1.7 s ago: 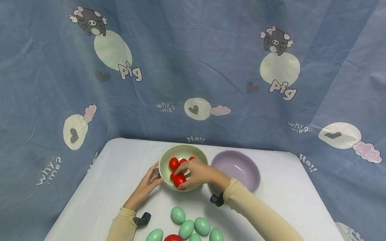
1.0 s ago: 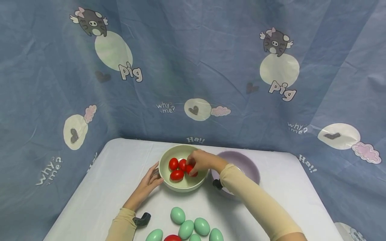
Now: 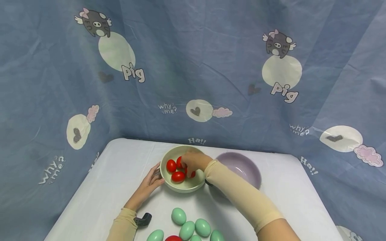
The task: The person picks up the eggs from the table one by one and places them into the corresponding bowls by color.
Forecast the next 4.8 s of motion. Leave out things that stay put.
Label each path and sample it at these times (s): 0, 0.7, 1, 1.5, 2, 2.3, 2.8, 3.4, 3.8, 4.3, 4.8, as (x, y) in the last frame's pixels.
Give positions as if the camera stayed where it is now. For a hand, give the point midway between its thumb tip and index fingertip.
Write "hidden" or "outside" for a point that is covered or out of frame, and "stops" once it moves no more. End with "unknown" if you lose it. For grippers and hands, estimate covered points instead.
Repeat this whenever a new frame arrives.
red egg: (174, 239) (174, 239) (174, 239) (174, 239) (174, 239) (174, 239) hidden hidden hidden (174, 235) (180, 201)
right hand: (182, 173) (177, 170) (176, 167) (173, 182) (166, 217) (164, 239) outside outside outside (165, 238) (173, 203)

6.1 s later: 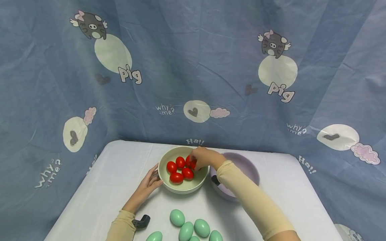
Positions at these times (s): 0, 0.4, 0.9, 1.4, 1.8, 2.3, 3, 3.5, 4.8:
left hand: (156, 171) (156, 171) (156, 171) (156, 171) (156, 171) (156, 171) (156, 171) (156, 170) (155, 203)
right hand: (188, 167) (190, 168) (189, 168) (186, 165) (199, 161) (231, 169) (248, 179) stops

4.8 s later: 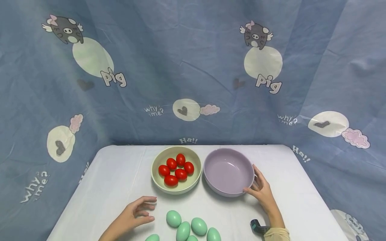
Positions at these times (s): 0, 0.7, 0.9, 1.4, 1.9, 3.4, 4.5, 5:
mint green egg: (152, 239) (152, 238) (153, 238) (156, 226) (168, 199) (235, 168) (239, 176) (233, 183)
left hand: (151, 206) (152, 240) (152, 239) (156, 220) (166, 195) (231, 166) (235, 175) (231, 164)

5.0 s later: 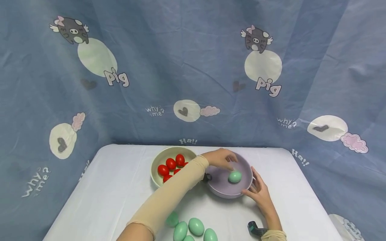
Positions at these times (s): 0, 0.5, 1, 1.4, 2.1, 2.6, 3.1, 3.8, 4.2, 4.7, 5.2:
mint green egg: (173, 219) (173, 219) (173, 219) (173, 219) (171, 219) (171, 218) (174, 211) (193, 191) (208, 177) (226, 167) (236, 167)
left hand: (229, 166) (211, 168) (185, 187) (174, 204) (172, 218) (171, 218) (173, 211) (193, 191) (208, 177) (225, 169) (234, 169)

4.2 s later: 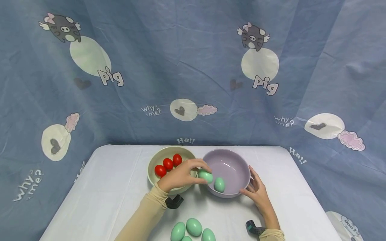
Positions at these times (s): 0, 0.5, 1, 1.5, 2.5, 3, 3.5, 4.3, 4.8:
mint green egg: (205, 177) (224, 167) (233, 167) (232, 171) (225, 175) stops
left hand: (205, 177) (222, 169) (231, 168) (230, 171) (224, 163) (209, 169) (186, 199) (180, 232) (179, 233)

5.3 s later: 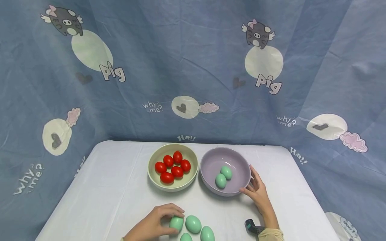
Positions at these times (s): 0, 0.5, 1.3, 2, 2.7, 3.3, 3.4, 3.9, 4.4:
mint green egg: (176, 224) (184, 204) (213, 171) (232, 163) (235, 171) (233, 171) stops
left hand: (177, 222) (183, 204) (212, 171) (230, 163) (234, 173) (232, 172) (231, 170) (225, 170) (209, 190)

